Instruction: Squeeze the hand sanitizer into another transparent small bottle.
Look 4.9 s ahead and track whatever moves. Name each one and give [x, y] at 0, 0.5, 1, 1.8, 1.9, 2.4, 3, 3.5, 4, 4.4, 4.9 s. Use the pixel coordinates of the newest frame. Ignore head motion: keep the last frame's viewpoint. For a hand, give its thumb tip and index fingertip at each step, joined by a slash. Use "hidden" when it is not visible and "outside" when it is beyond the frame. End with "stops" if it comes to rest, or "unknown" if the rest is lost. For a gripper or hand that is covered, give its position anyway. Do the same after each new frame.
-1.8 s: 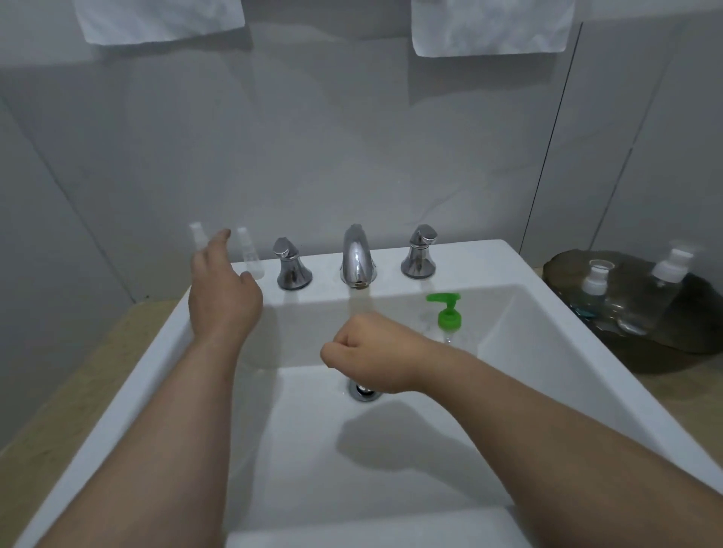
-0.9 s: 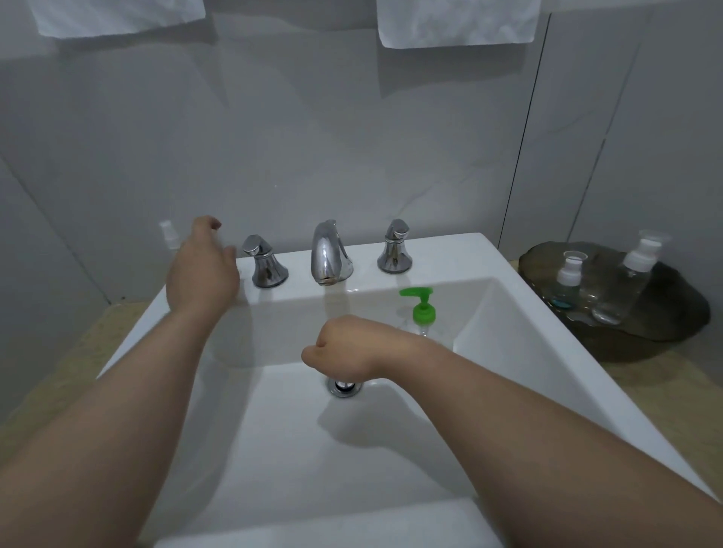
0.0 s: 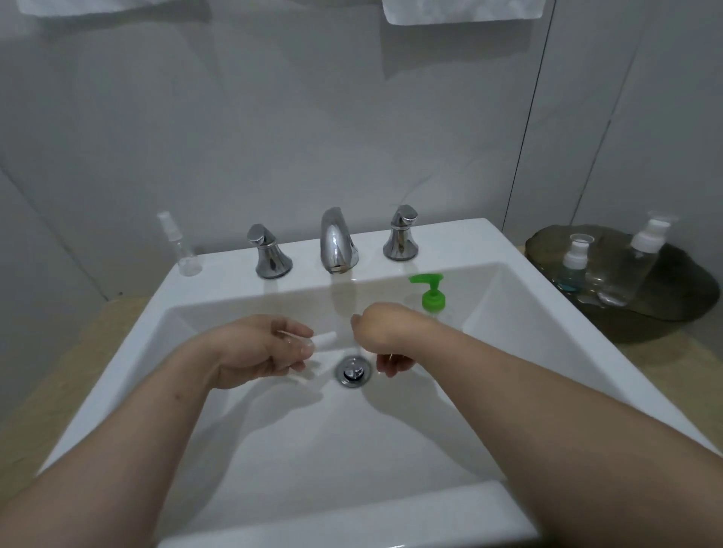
small clear plastic bottle: [294, 342] [307, 330] [311, 330] [306, 329] [310, 333] [395, 327] [375, 308] [383, 321] [371, 312] [364, 311] [373, 322]
white spray cap with tube: [323, 340] [340, 331] [343, 338] [368, 377] [388, 352] [471, 224] [456, 239] stops
hand sanitizer bottle with green pump: [434, 314] [434, 314] [434, 314] [434, 314] [434, 314] [434, 314] [434, 314] [413, 346] [428, 333] [424, 325] [444, 342]
left hand: [308, 358]/[312, 340] [310, 335]/[312, 321] [316, 305]/[310, 332] [306, 308]/[298, 339] [314, 310]/[304, 344] [394, 324]/[390, 327] [383, 321]/[381, 307] [388, 327]/[378, 312] [377, 328]/[370, 313] [371, 324]/[363, 308] [381, 344]/[377, 321]
right hand: [362, 323]/[376, 354] [340, 315]/[342, 337] [331, 312]/[339, 333] [363, 378]/[360, 376] [370, 353]/[369, 353] [454, 227]/[472, 217] [463, 204]/[496, 191] [420, 358]/[435, 295] [416, 356]/[422, 307] [413, 358]/[419, 305] [435, 359]/[429, 302]

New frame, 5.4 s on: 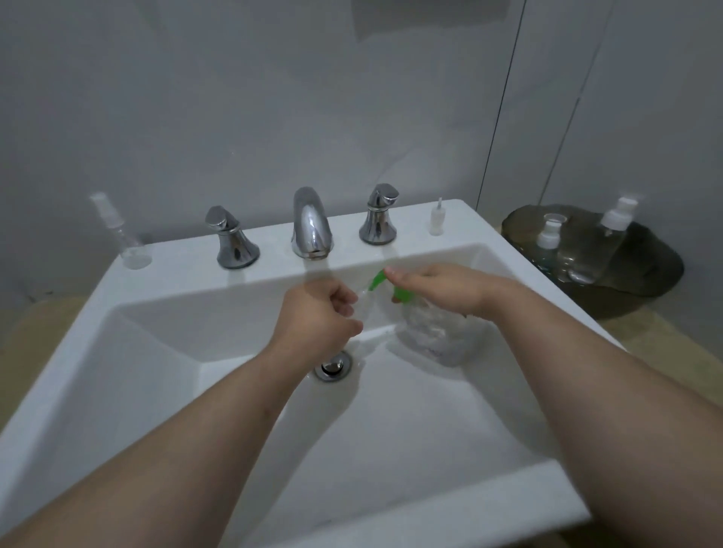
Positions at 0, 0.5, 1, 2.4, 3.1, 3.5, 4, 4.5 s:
left hand: [356, 327]/[353, 306] [366, 319]/[365, 299] [360, 331]/[355, 310] [358, 326]/[341, 311] [358, 326]/[342, 316] stops
right hand: [380, 269]/[392, 296] [391, 245]/[397, 302] [384, 254]/[395, 302] [384, 255]/[398, 298] [378, 254]/[400, 300] stops

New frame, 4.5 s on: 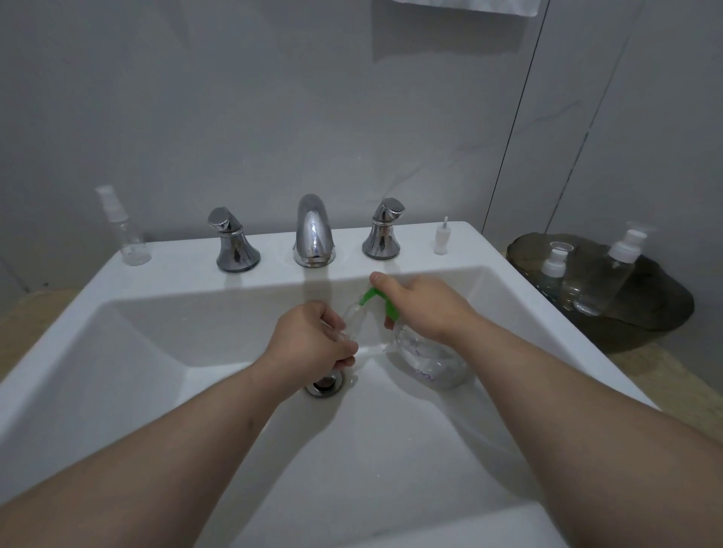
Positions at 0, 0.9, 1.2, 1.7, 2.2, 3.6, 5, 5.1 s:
right hand: [375, 270]/[388, 320] [387, 279]/[390, 317] [390, 280]/[393, 313] [385, 272]/[392, 313] stops

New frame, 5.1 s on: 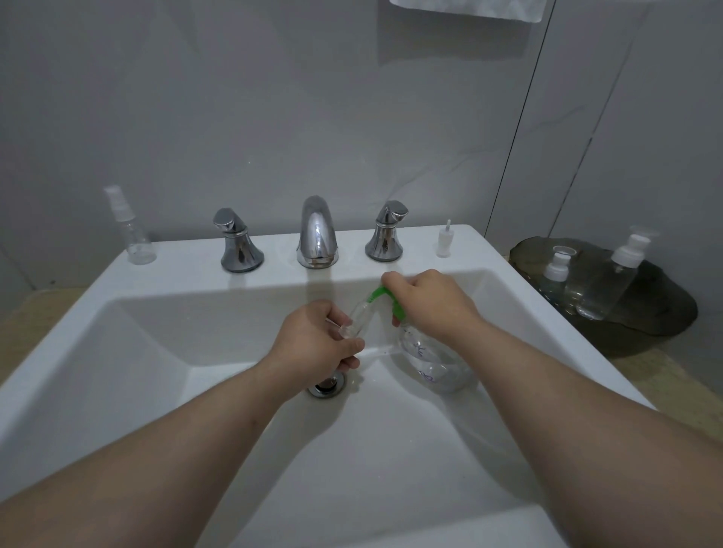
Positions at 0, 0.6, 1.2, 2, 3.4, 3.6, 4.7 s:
left hand: [356, 342]/[344, 330] [355, 344]/[344, 330] [357, 342]/[344, 329] [356, 343]/[344, 330] [357, 343]/[344, 329] [358, 343]/[345, 330] [373, 354]/[360, 339]

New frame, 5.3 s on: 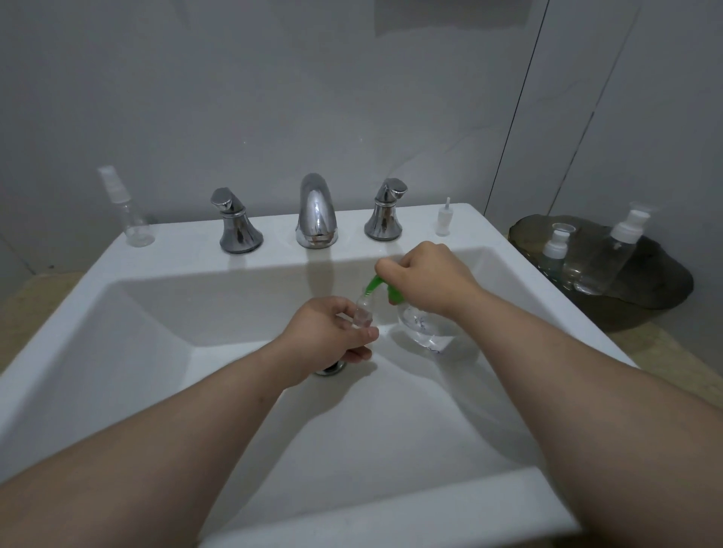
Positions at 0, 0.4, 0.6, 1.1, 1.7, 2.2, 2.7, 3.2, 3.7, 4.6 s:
hand sanitizer bottle with green pump: [425, 313] [424, 323] [423, 322] [418, 326] [420, 324] [422, 324] [421, 323] [420, 323] [425, 301] [425, 300]
left hand: [375, 332]/[363, 326] [370, 334]/[360, 327] [371, 334]/[360, 328] [360, 340]/[353, 331] [363, 335]/[356, 323] [366, 333]/[358, 325] [367, 334]/[358, 322] [363, 333]/[357, 323] [363, 328]/[357, 317] [369, 322]/[362, 312]
right hand: [385, 264]/[397, 292] [367, 264]/[390, 301] [364, 259]/[383, 305] [360, 268]/[391, 310] [367, 264]/[392, 306] [372, 262]/[391, 303] [376, 263]/[389, 301] [369, 261]/[392, 298] [371, 250]/[409, 277] [377, 250]/[409, 275]

